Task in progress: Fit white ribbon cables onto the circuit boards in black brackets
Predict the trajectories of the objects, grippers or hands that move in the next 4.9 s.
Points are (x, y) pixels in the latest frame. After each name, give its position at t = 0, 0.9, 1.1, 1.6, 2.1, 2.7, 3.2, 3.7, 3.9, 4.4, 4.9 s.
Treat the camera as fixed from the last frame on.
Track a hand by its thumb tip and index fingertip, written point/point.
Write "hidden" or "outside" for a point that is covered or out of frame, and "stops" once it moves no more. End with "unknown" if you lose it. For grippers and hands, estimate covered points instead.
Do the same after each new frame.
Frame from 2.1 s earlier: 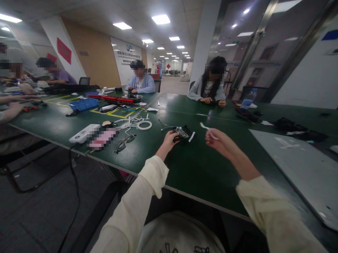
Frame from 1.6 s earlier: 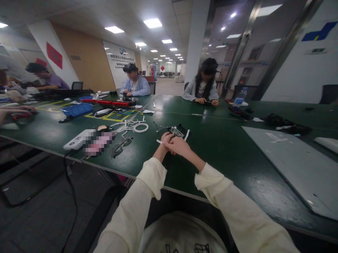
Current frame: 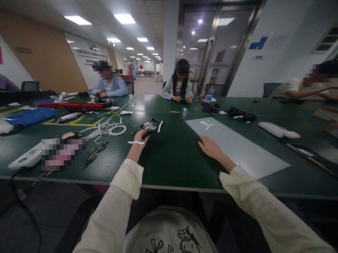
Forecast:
circuit board in black bracket: (151, 126) (149, 123) (148, 123) (145, 121) (150, 126) (160, 130) (169, 132) (171, 129) (172, 134) (173, 138) (172, 141)
grey flat display panel: (232, 145) (210, 147) (188, 146) (175, 143) (168, 138) (170, 140) (176, 141) stops
white tape strip: (136, 143) (133, 141) (132, 141) (127, 141) (136, 141) (140, 140) (147, 140) (148, 144) (148, 146) (154, 149) (161, 140)
white ribbon cable: (160, 126) (159, 123) (158, 122) (155, 120) (160, 125) (166, 134) (176, 136) (177, 138) (177, 143) (178, 147) (178, 148)
right hand: (199, 143)/(199, 136) (195, 154)/(197, 146) (170, 155)/(173, 145) (177, 165)/(171, 154) (145, 151)/(151, 146) (192, 141)/(195, 135) (197, 149)/(205, 145) (182, 129)/(182, 123) (180, 135)/(180, 128) (182, 139)/(182, 134) (182, 140)/(182, 136)

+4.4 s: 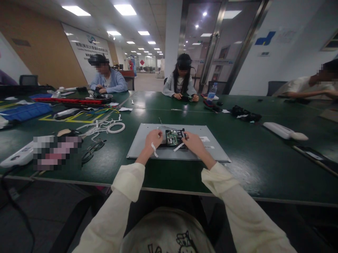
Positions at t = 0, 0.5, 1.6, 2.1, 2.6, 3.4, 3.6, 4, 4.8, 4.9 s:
circuit board in black bracket: (174, 138) (173, 140) (171, 140) (176, 140) (176, 140) (177, 138) (179, 138) (178, 137) (181, 140) (181, 140)
white tape strip: (154, 149) (161, 139) (155, 140) (155, 142) (143, 143) (158, 151) (153, 154) (151, 155) (164, 151) (164, 151)
white ribbon cable: (179, 147) (179, 148) hidden hidden (186, 133) (182, 131) (184, 132) stops
left hand: (161, 135)/(163, 134) (170, 129)/(171, 130) (165, 131)/(168, 130) (163, 134)/(164, 135) (154, 139)/(156, 139) (169, 144)/(168, 133) (161, 144)/(160, 139) (157, 143)/(158, 140) (180, 146)/(180, 136) (180, 145)/(180, 136)
right hand: (183, 138)/(183, 133) (184, 140)/(183, 136) (169, 148)/(167, 140) (174, 144)/(175, 138) (178, 144)/(173, 139) (184, 144)/(174, 139) (185, 143)/(176, 139) (187, 141)/(178, 137) (196, 137)/(198, 139) (196, 135)/(197, 137)

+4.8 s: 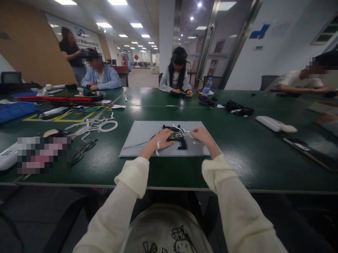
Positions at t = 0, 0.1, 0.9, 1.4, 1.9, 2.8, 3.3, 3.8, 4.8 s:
white tape strip: (158, 148) (158, 148) (159, 148) (161, 148) (161, 147) (146, 146) (145, 145) (163, 143) (162, 142)
white tape strip: (187, 132) (188, 132) (193, 122) (193, 121) (189, 120) (188, 120) (185, 120) (193, 118) (188, 117)
left hand: (174, 142)/(174, 133) (174, 142)/(174, 133) (175, 140)/(176, 133) (176, 139)/(177, 132) (176, 140)/(177, 133) (157, 141)/(160, 131) (150, 138)/(156, 136) (176, 132)/(178, 130) (174, 131)/(174, 127)
right hand: (190, 133)/(192, 135) (190, 132)/(191, 133) (195, 124)/(194, 126) (189, 128)/(191, 123) (185, 132)/(188, 123) (182, 133)/(186, 122) (181, 133)/(184, 122) (189, 129)/(191, 120) (183, 133)/(187, 120)

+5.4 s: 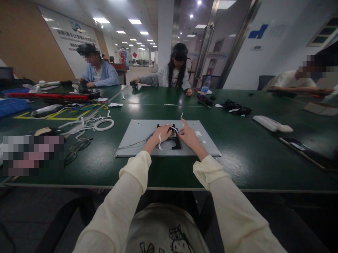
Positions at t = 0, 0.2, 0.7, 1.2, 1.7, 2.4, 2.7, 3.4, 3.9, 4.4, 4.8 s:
white tape strip: (160, 142) (160, 142) (161, 142) (161, 141) (161, 141) (156, 146) (161, 153) (164, 156) (160, 156) (153, 148) (157, 142)
white tape strip: (182, 115) (182, 114) (170, 119) (171, 128) (172, 129) (176, 136) (176, 137) (177, 142) (175, 143) hidden hidden
left hand: (171, 130)/(172, 126) (171, 130)/(171, 126) (171, 131)/(172, 127) (171, 132)/(170, 128) (171, 131)/(171, 127) (175, 134)/(174, 137) (172, 136)/(173, 135) (173, 143)/(172, 142) (166, 144)/(168, 144) (168, 136)/(166, 138) (159, 131)/(158, 133)
right hand: (179, 134)/(182, 119) (181, 133)/(182, 118) (181, 134)/(175, 124) (180, 136)/(175, 125) (182, 137)/(177, 125) (179, 135)/(179, 137) (180, 136)/(180, 138) (181, 141)/(183, 140) (183, 139)/(182, 135) (162, 159)/(157, 155) (167, 150)/(163, 150)

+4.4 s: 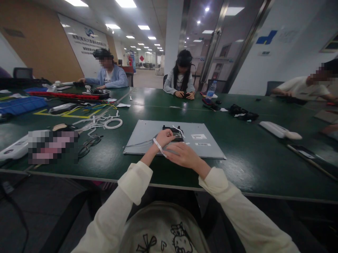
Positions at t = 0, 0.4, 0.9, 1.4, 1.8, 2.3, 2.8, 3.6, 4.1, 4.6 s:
white tape strip: (160, 147) (164, 141) (162, 122) (156, 129) (158, 129) (157, 130) (156, 133) stops
left hand: (174, 137)/(172, 138) (166, 132)/(164, 133) (156, 138)/(159, 134) (151, 137)/(157, 135) (152, 138)/(158, 133) (151, 138)/(158, 135) (151, 138)/(154, 136) (152, 138)/(158, 132) (152, 138)/(155, 127) (154, 136)/(157, 132)
right hand: (169, 158)/(163, 154) (174, 150)/(170, 149) (170, 130)/(167, 129) (161, 134)/(159, 133) (163, 134)/(162, 134) (163, 134)/(161, 134) (161, 136)/(160, 137) (158, 140)/(158, 141) (159, 138)/(157, 138) (156, 145)/(156, 142)

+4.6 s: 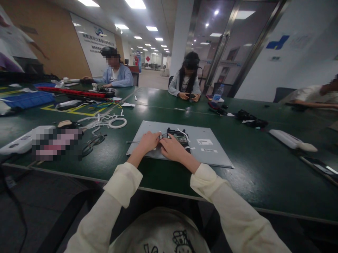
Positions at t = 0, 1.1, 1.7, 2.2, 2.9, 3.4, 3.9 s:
circuit board in black bracket: (178, 139) (178, 139) (178, 139) (178, 139) (194, 132) (226, 137) (247, 143)
grey flat display panel: (178, 142) (178, 142) (178, 142) (178, 144) (200, 139) (236, 147) (256, 156)
left hand: (159, 138)/(161, 134) (183, 149)/(185, 150) (183, 149)/(183, 151) (154, 124)/(155, 127) (153, 129)/(154, 131) (156, 131)/(156, 134) (156, 132)/(157, 135)
right hand: (161, 148)/(160, 145) (192, 139)/(190, 141) (191, 145)/(189, 145) (169, 163)/(163, 150) (178, 138)/(179, 133) (205, 133)/(209, 131) (221, 135)/(227, 136)

